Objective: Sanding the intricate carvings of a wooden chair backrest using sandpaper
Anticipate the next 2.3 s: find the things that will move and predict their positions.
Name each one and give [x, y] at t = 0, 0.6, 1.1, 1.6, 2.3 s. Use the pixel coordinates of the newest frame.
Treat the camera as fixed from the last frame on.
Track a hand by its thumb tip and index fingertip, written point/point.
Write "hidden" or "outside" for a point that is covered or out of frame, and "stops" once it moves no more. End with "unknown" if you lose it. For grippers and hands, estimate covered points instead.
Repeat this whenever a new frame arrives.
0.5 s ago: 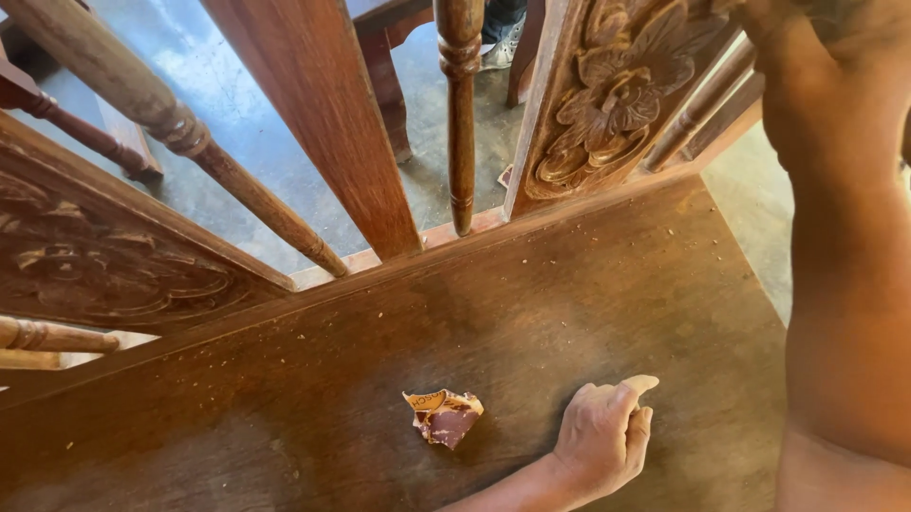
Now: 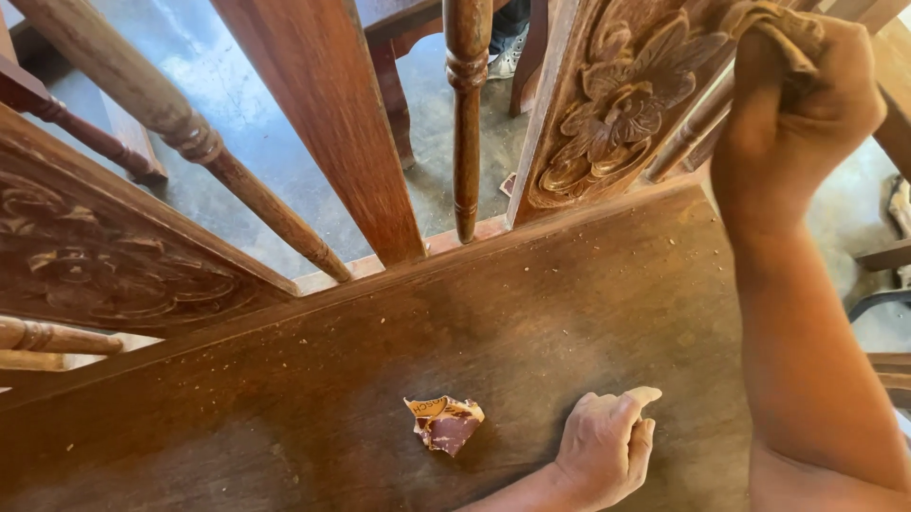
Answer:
folded tan sandpaper: [776, 31] [739, 44] [737, 66] [736, 76] [754, 100]
right hand: [758, 15]/[756, 44] [718, 49]/[716, 53] [722, 60]/[726, 54] [708, 77]/[714, 93] [739, 58]/[735, 73]

